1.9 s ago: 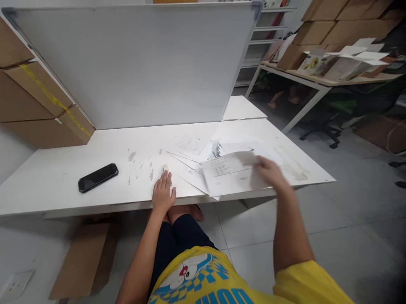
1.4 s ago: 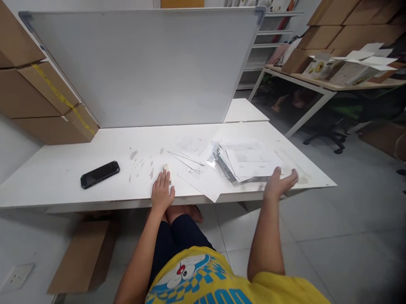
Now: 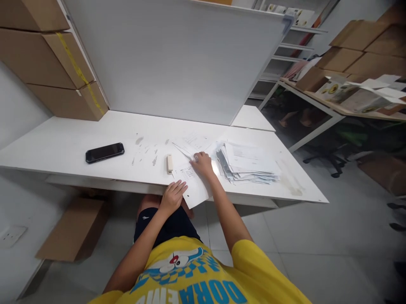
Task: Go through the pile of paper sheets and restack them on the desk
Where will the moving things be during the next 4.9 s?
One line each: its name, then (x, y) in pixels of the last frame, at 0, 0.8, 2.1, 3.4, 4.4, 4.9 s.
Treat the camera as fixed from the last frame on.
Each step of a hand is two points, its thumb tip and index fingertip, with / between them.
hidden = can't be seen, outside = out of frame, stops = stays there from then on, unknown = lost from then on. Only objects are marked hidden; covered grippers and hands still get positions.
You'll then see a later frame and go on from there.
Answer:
white paper sheets with handwriting: (190, 186) (179, 194) (155, 208) (179, 190) (183, 177) (208, 168)
left hand: (179, 193)/(189, 186) (163, 204)/(172, 198) (139, 219)/(139, 214) (158, 198)/(156, 195) (177, 170)/(180, 160) (176, 169)/(176, 158)
right hand: (193, 159)/(195, 155) (217, 167)/(215, 168) (197, 197)/(198, 182) (196, 191)/(201, 176) (201, 180)/(199, 171) unknown

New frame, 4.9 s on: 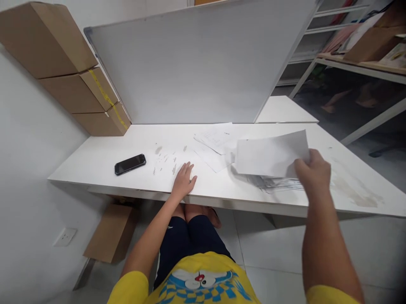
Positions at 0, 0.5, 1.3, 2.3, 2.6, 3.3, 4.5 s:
white paper sheets with handwriting: (239, 172) (283, 157) stops
hole-punched white paper sheets: (216, 138) (216, 138) (216, 138) (210, 140) (209, 160) (229, 206) (233, 186)
left hand: (196, 176)/(195, 165) (196, 175)/(196, 166) (193, 176)/(194, 167) (191, 176)/(193, 167) (197, 182)/(196, 171) (202, 196)/(205, 194) (204, 186)/(206, 184)

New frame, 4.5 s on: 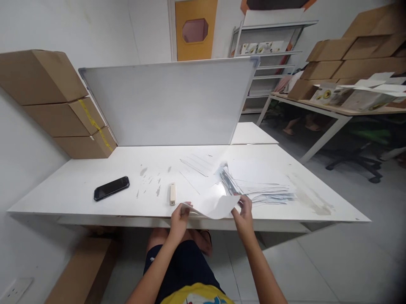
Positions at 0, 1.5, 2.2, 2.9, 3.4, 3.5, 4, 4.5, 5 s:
hole-punched white paper sheets: (212, 206) (197, 218) (191, 214) (195, 224) (266, 175) (256, 177) stops
creased white paper sheets: (199, 163) (199, 163) (199, 163) (199, 163) (199, 163) (199, 163) (199, 163) (196, 171) (172, 228)
left hand: (190, 207)/(191, 205) (178, 224)/(178, 221) (174, 219)/(174, 220) (187, 239)/(187, 232) (186, 242)/(182, 229) (180, 242)/(177, 231) (181, 241)/(182, 234) (173, 250)/(176, 246) (167, 231)/(163, 222)

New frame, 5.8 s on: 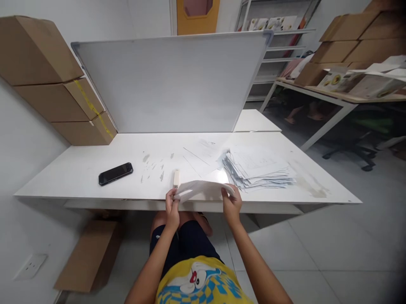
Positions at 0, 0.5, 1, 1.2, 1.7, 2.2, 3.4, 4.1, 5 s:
creased white paper sheets: (203, 192) (198, 200) (194, 206) (196, 206) (196, 201) (202, 197) (311, 170) (257, 156) (257, 161)
white paper sheets with text: hidden hidden (203, 157) (203, 157) (203, 157) (203, 157) (203, 157) (192, 152) (200, 170)
left hand: (176, 198)/(175, 189) (176, 207)/(177, 205) (170, 210)/(167, 204) (173, 207)/(171, 202) (176, 205)/(173, 198) (175, 198)/(176, 193) (215, 189)/(217, 177) (212, 166)/(208, 160) (208, 195)/(207, 185)
right hand: (225, 188)/(224, 186) (217, 198)/(217, 193) (213, 197)/(213, 187) (216, 196)/(217, 187) (215, 190)/(215, 181) (176, 188)/(173, 188) (307, 185)/(304, 174) (254, 172)/(251, 163) (216, 194)/(216, 181)

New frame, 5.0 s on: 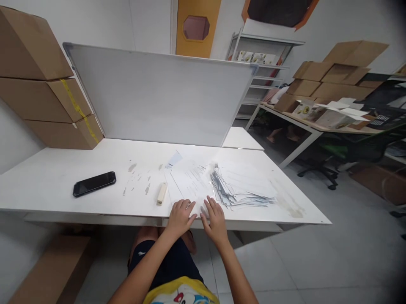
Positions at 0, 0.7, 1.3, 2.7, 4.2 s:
white paper sheets with text: (189, 186) (190, 208) (195, 221) (208, 198) (180, 230)
left hand: (196, 214)/(195, 202) (173, 225)/(186, 217) (176, 230)/(184, 224) (189, 212)/(175, 187) (152, 227)/(150, 234)
right hand: (204, 213)/(204, 199) (210, 214)/(205, 209) (196, 254)/(191, 241) (224, 212)/(222, 210) (203, 235)/(201, 218)

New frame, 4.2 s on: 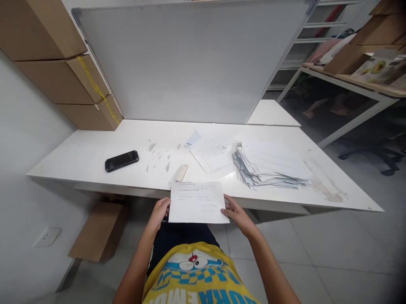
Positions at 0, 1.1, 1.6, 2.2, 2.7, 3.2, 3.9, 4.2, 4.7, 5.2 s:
white paper sheets with text: (198, 203) (203, 197) (234, 172) (274, 160) stops
printed white paper forms: (213, 155) (213, 155) (213, 155) (213, 155) (205, 166) stops
left hand: (172, 198)/(171, 204) (186, 169)/(190, 166) (184, 165)/(187, 164) (184, 166)/(188, 165) (184, 167)/(188, 166) (184, 167)/(188, 164) (185, 167)/(188, 162) (185, 169)/(189, 164) (185, 168)/(188, 163) (185, 167)/(186, 156)
right hand: (221, 208)/(218, 193) (225, 202)/(225, 188) (264, 182)/(264, 170) (231, 158)/(233, 148) (213, 163)/(221, 160) (214, 162)/(223, 163) (215, 161)/(222, 162) (215, 162)/(219, 162) (217, 162)/(219, 159) (224, 164)/(224, 163)

